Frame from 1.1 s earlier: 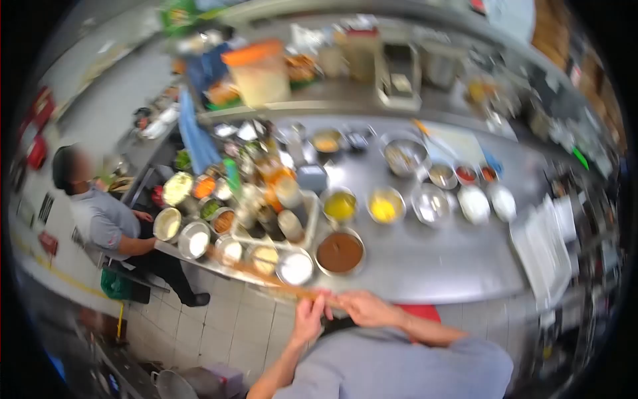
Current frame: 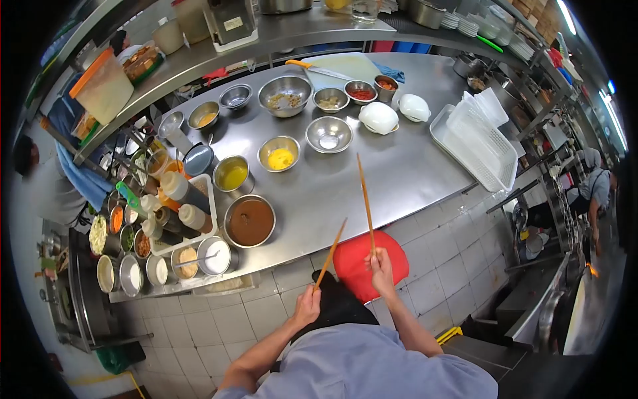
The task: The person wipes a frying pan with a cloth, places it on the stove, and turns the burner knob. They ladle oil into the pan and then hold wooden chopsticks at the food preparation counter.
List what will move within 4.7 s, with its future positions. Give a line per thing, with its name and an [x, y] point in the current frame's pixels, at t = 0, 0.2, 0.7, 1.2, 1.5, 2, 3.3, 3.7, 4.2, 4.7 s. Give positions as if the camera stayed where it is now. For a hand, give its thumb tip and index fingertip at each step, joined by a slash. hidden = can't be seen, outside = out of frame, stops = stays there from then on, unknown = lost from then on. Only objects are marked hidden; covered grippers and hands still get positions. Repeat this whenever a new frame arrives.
long wooden chopstick: [330, 255] [324, 250] [318, 238] [323, 226] [319, 238] [309, 253] [318, 244] [320, 254] [304, 275] [301, 280]
long wooden chopstick: [367, 206] [373, 166] [363, 222] [391, 200] [363, 217] [354, 212] [365, 221] [368, 201] [334, 224] [330, 262]
left hand: [319, 289]/[318, 289] [313, 284]/[313, 286] [307, 270]/[305, 276] [312, 263]/[309, 266] [308, 269]/[306, 272] [302, 277]/[303, 280] [313, 278]/[311, 280] [312, 285]/[312, 287] [303, 297]/[304, 297] [302, 303]/[306, 303]
right hand: [375, 253]/[371, 254] [390, 228]/[385, 228] [372, 252]/[369, 256] [378, 239]/[374, 242] [371, 246]/[368, 250] [367, 241]/[367, 249] [368, 249]/[366, 256] [364, 241]/[359, 245] [348, 255]/[346, 260] [338, 279]/[336, 288]

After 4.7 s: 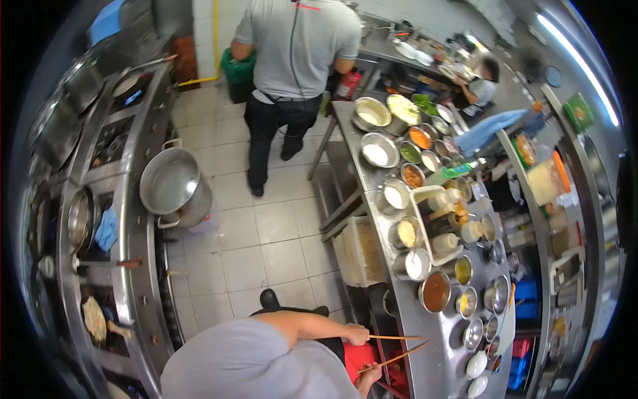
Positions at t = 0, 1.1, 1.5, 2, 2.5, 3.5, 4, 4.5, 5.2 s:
long wooden chopstick: [391, 337] [427, 330] [412, 332] [427, 330] [415, 331] [392, 339] [416, 339] [402, 335] [408, 344]
long wooden chopstick: [401, 356] [421, 362] [434, 361] [407, 354] [411, 359] [399, 366] [416, 365] [419, 366] [423, 376]
left hand: [368, 337]/[362, 338] [401, 324]/[395, 321] [396, 322]/[387, 320] [402, 316]/[391, 315] [390, 322]/[380, 323] [374, 342]/[365, 345] [386, 343]/[381, 341] [376, 341]/[371, 338] [377, 348]/[371, 346]
right hand: [384, 362]/[374, 361] [406, 364]/[398, 361] [412, 364]/[405, 360] [389, 358]/[381, 353] [392, 364]/[385, 361] [384, 377]/[376, 375] [396, 375]/[388, 374] stops

